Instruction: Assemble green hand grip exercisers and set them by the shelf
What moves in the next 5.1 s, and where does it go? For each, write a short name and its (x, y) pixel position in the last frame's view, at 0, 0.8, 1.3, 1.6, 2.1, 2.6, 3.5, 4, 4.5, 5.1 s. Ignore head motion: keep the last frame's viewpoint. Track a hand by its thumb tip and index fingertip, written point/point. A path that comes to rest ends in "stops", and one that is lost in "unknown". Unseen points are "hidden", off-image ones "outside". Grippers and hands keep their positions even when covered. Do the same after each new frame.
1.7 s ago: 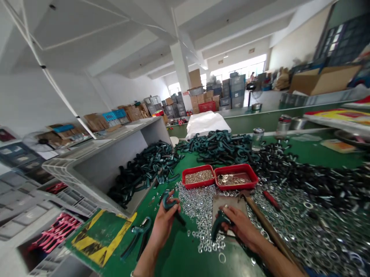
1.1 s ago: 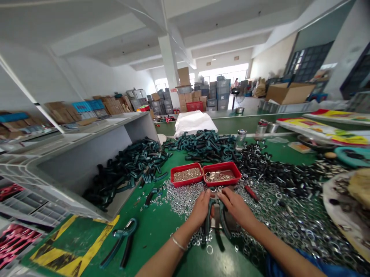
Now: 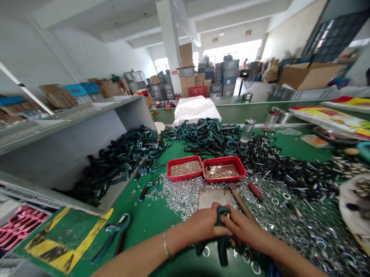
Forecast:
green hand grip exerciser: (221, 227) (213, 212) (213, 212) (213, 212) (214, 213) (217, 214) (216, 210) (213, 209) stops
wooden-handled claw hammer: (243, 206) (243, 206) (243, 206) (243, 206) (243, 206) (245, 221) (250, 219) (250, 231) stops
red-handled pick tool: (256, 192) (256, 192) (256, 192) (256, 192) (256, 192) (256, 192) (256, 192) (253, 189) (252, 186) (228, 186)
left hand: (231, 235)/(224, 211) (214, 172)/(214, 174) (198, 178)/(202, 175) (195, 196)/(194, 199) (207, 200)/(207, 204) (213, 202)/(211, 206) (218, 225)/(219, 207) (206, 206)/(205, 197) (212, 212)/(210, 200) (213, 210)/(209, 199)
right hand: (222, 215)/(219, 213) (223, 170)/(223, 171) (226, 186)/(226, 188) (222, 194)/(224, 200) (224, 206)/(225, 199) (236, 215)/(238, 208) (252, 220)/(251, 223) (254, 190)/(259, 196) (256, 191)/(258, 187) (219, 186)/(220, 189)

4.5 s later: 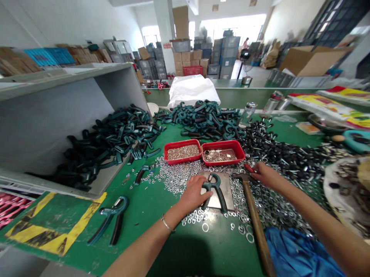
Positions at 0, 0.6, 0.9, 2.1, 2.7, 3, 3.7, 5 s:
red-handled pick tool: (250, 168) (227, 168) (225, 167) hidden (253, 178) stops
left hand: (212, 193)/(210, 182) (213, 191)/(209, 181) (213, 191)/(209, 180) (178, 150)/(177, 151) (177, 149)/(180, 150) (176, 147)/(179, 148) (215, 183)/(212, 184) (181, 153)/(182, 153)
right hand: (253, 173)/(255, 170) (221, 168)/(221, 172) (219, 168)/(219, 173) (212, 156)/(212, 159) (190, 147)/(189, 148) (207, 153)/(208, 154) (230, 193)/(231, 195) (217, 186)/(215, 186)

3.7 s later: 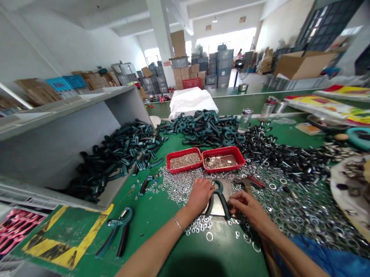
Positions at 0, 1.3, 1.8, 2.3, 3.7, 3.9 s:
wooden-handled claw hammer: (255, 209) (255, 209) (252, 212) (241, 202) (248, 199) (249, 199)
left hand: (215, 189)/(213, 191) (181, 162)/(183, 162) (177, 160)/(179, 161) (183, 162)/(180, 159) (213, 179)/(214, 181) (215, 182)/(215, 183)
right hand: (230, 199)/(232, 201) (218, 192)/(216, 193) (248, 199)/(256, 204) (247, 210)/(248, 213) (246, 204)/(246, 213) (246, 205)/(248, 213)

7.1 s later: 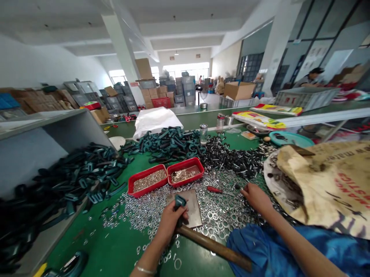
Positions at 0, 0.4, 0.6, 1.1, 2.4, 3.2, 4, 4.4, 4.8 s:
green and black gripper handle: (179, 203) (184, 202) (182, 195) (185, 192) (195, 193) (180, 197) (190, 196) stops
small steel spring: hidden (229, 183) (203, 182) (193, 191) (203, 183) (177, 185) (183, 186) (180, 185) (177, 184)
left hand: (186, 205)/(185, 204) (190, 201)/(189, 201) (189, 192)/(188, 192) (192, 190)/(191, 189) (202, 194)/(197, 189) (185, 185)/(185, 189) (190, 186)/(190, 189) unknown
right hand: (243, 190)/(245, 192) (230, 180)/(229, 180) (205, 182)/(204, 180) (195, 188)/(197, 190) (201, 184)/(200, 184) (201, 192)/(201, 195) (195, 198)/(189, 191) (219, 171)/(216, 169) (215, 170)/(216, 168)

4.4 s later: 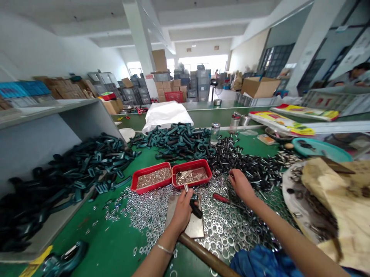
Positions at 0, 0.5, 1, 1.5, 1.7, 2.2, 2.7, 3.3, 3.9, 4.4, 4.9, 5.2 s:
green and black gripper handle: (192, 204) (191, 204) (186, 212) (177, 211) (178, 207) (176, 208) (175, 213) (178, 203) (180, 204) (166, 201) (180, 221) (180, 212)
wooden-handled claw hammer: (205, 255) (205, 255) (205, 255) (205, 255) (205, 255) (205, 255) (205, 255) (205, 255) (205, 255) (198, 248) (228, 222) (222, 217)
small steel spring: (185, 190) (183, 187) (181, 191) (178, 192) (181, 193) (179, 200) (177, 203) (178, 191) (176, 188) (164, 190) (189, 204) (192, 205)
black adjustment knob screw: hidden (224, 173) (201, 199) (194, 208) (192, 212) (187, 213) (187, 215) (187, 201) (186, 199) (171, 204) (186, 222) (187, 221)
right hand: (228, 178)/(225, 175) (224, 177)/(225, 175) (199, 204)/(201, 202) (192, 217)/(188, 212) (191, 220)/(185, 213) (184, 209)/(184, 233) (183, 211)/(179, 245) (185, 200)/(187, 215) (184, 205)/(185, 195) (183, 241)/(185, 227) (222, 230)/(224, 222) (213, 203)/(218, 200)

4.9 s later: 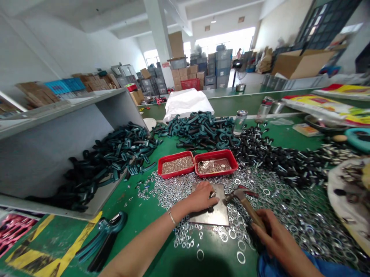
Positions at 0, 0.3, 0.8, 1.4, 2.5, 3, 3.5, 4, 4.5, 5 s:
green and black gripper handle: (205, 209) (204, 200) (204, 200) (204, 200) (208, 200) (208, 200) (206, 199) (211, 210) (212, 206) (221, 205)
wooden-handled claw hammer: (255, 217) (251, 211) (257, 219) (250, 222) (247, 219) (245, 203) (239, 203) (244, 204) stops
left hand: (219, 200)/(215, 196) (212, 166)/(215, 168) (208, 165)/(209, 166) (210, 163)/(211, 165) (209, 191)/(207, 195) (214, 214)/(204, 182) (214, 213)/(203, 184) (178, 175)/(179, 165) (198, 155)/(202, 154) (202, 154)/(202, 150)
right hand: (252, 225)/(253, 217) (241, 196)/(246, 194) (249, 196)/(250, 196) (241, 200)/(242, 198) (237, 198)/(238, 197) (241, 211)/(240, 207) (234, 202)/(234, 203) (211, 186)/(207, 192) (211, 187)/(209, 194) (219, 182)/(213, 189)

